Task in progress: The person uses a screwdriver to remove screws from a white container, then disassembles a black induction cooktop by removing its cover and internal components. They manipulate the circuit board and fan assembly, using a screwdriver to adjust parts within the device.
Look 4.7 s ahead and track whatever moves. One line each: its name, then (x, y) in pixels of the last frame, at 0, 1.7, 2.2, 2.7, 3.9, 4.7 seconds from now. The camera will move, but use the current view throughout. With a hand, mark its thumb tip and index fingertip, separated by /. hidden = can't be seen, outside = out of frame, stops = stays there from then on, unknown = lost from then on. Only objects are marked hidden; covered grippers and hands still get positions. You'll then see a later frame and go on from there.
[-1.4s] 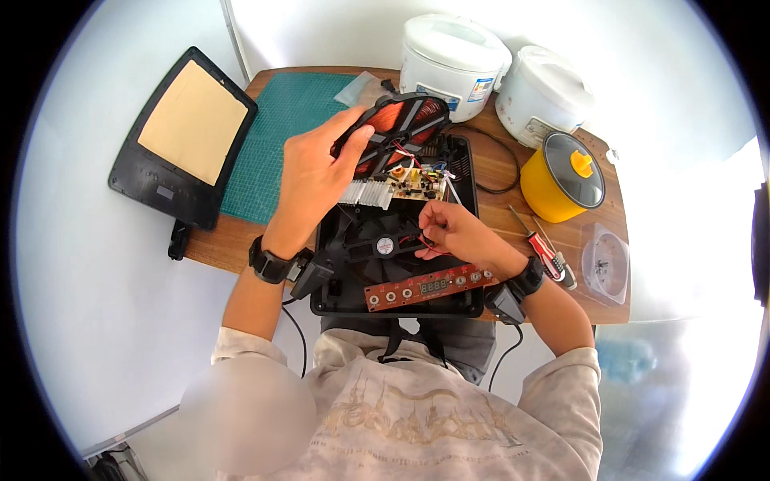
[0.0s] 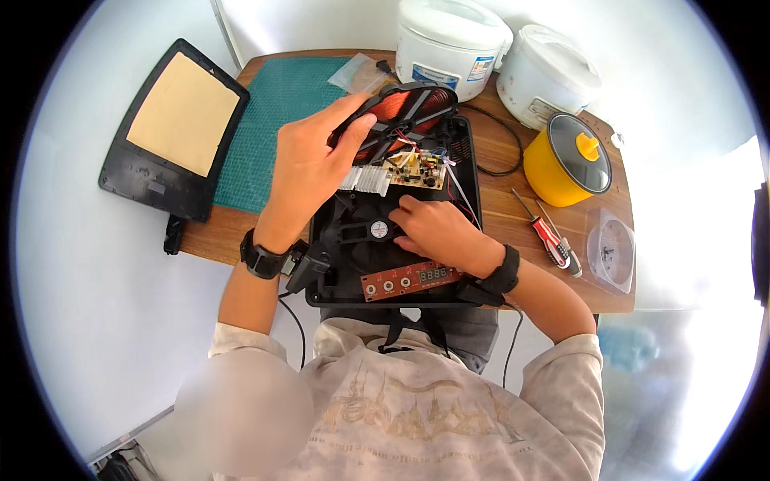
round copper induction coil: (395, 119) (398, 203) (387, 214) stops
left hand: (370, 117)/(363, 99) (359, 237)/(378, 221) (345, 262)/(363, 247) (341, 265)/(359, 251) (333, 162)/(338, 148) (316, 174)/(322, 158)

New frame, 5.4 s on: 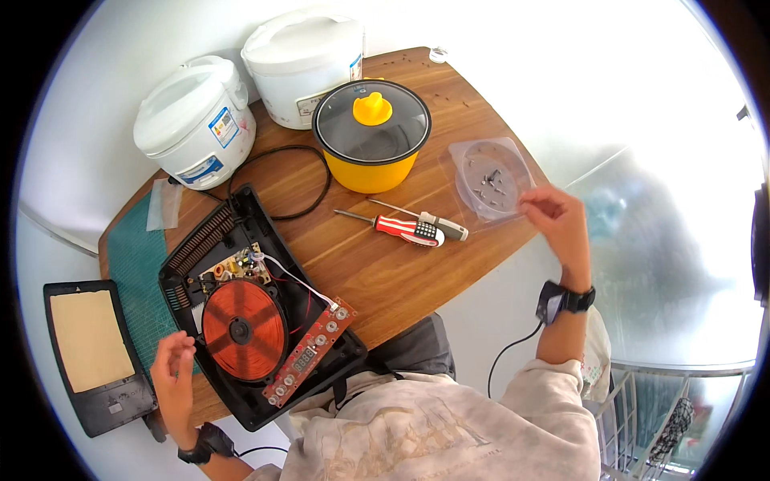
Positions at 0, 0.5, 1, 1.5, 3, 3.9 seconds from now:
main circuit board with heatsink: (229, 269) (229, 269) (229, 269) (229, 269) (208, 282) (207, 277)
small metal screw: (522, 207) (336, 345) (292, 377) hidden hidden (314, 244)
left hand: (189, 352)/(185, 334) (292, 369)/(291, 351) (291, 385)/(288, 375) (176, 302)/(178, 292) (198, 288)/(184, 282) (198, 328)/(191, 303)
right hand: (524, 207)/(521, 199) (345, 347)/(343, 339) (299, 378)/(290, 376) (266, 315)/(256, 309) (283, 240)/(265, 226) (319, 243)/(318, 238)

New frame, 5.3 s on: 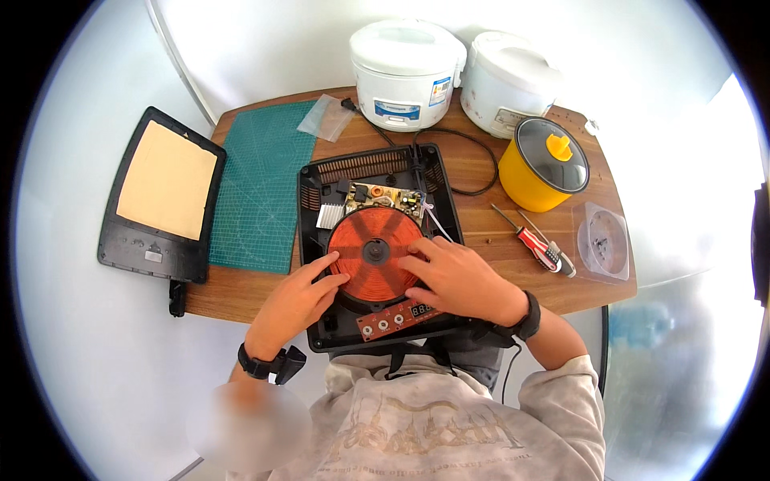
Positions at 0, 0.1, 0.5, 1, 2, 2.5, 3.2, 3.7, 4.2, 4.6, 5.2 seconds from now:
round copper induction coil: (375, 253) (375, 253) (377, 238) (418, 220) (385, 266) (388, 275) stops
main circuit board with heatsink: (374, 200) (374, 200) (374, 200) (371, 213) (377, 212) (377, 214) (369, 220) (368, 223) (370, 220) (372, 216) (377, 212)
left hand: (329, 293)/(345, 274) (331, 291)/(344, 273) (327, 269)/(341, 253) (311, 199)/(321, 187) (352, 199)/(347, 201) (350, 202)/(335, 200) (354, 201)/(334, 195) (355, 200)/(349, 195) (355, 210)/(358, 197) (350, 217)/(353, 208) (350, 217)/(349, 209)
right hand: (414, 293)/(407, 264) (407, 300)/(400, 268) (397, 282)/(377, 239) (440, 253)/(415, 212) (413, 298)/(382, 281) (424, 323)/(396, 298) (364, 207)/(369, 202) (363, 216)/(366, 207) (367, 211)/(367, 207) (372, 216)/(361, 210) (390, 203)/(379, 197)

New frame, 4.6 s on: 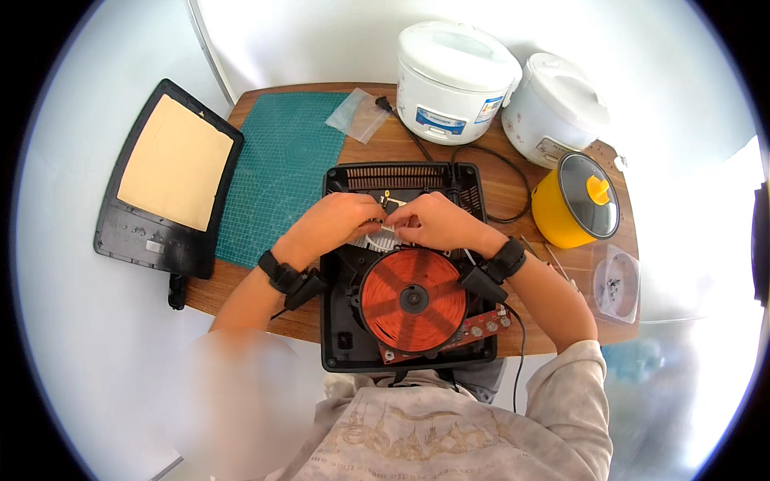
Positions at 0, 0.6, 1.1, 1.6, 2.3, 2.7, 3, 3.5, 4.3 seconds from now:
right hand: (399, 232)/(387, 223) (421, 222)/(409, 212) (429, 225)/(415, 217) (429, 223)/(415, 215) (400, 202)/(387, 199) (403, 201)/(387, 200) (402, 201)/(384, 201) stops

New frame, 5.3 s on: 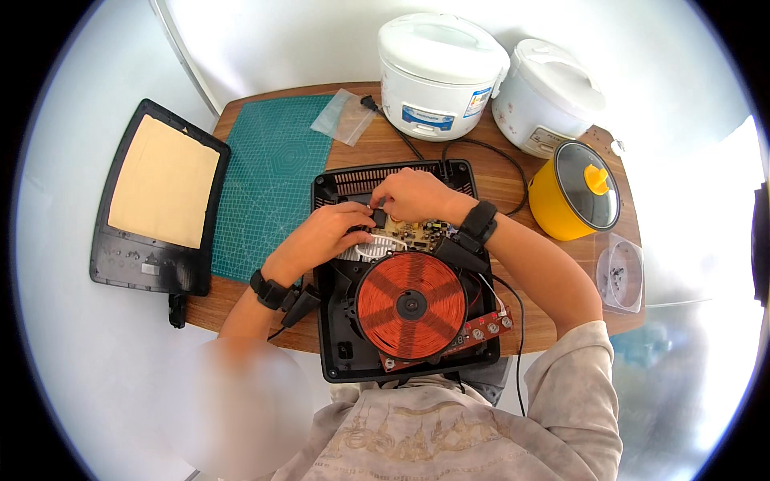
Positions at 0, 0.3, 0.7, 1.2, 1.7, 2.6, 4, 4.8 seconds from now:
small metal screw: hidden hidden hidden hidden hidden (510, 265) (369, 212) (369, 214)
right hand: (390, 204)/(378, 207) (391, 204)/(377, 206) (392, 205)/(375, 207) (392, 209)/(374, 206) (576, 250)/(572, 240) (516, 268)/(515, 264) (378, 207)/(371, 204) (376, 210)/(376, 210)

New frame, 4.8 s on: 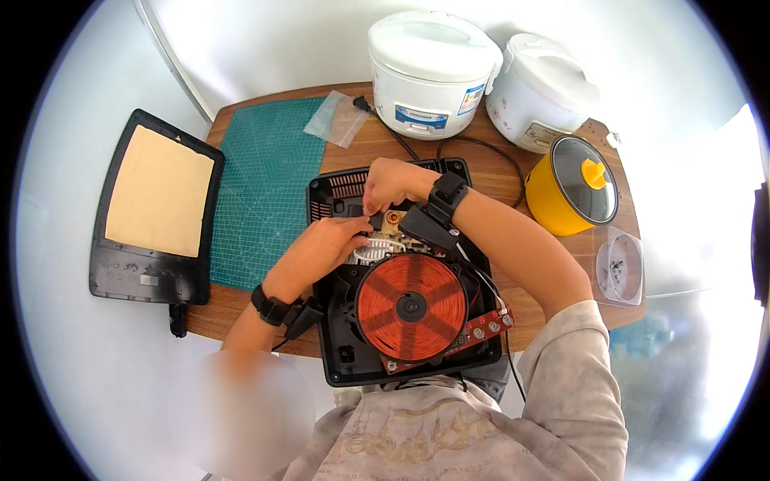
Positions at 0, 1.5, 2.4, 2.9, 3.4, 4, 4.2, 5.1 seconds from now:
right hand: (372, 212)/(372, 212) (364, 213)/(373, 210) (363, 213)/(371, 207) (368, 210)/(368, 209) (366, 211)/(367, 207) (359, 211)/(370, 209) (362, 211)/(371, 209) (362, 208)/(362, 194)

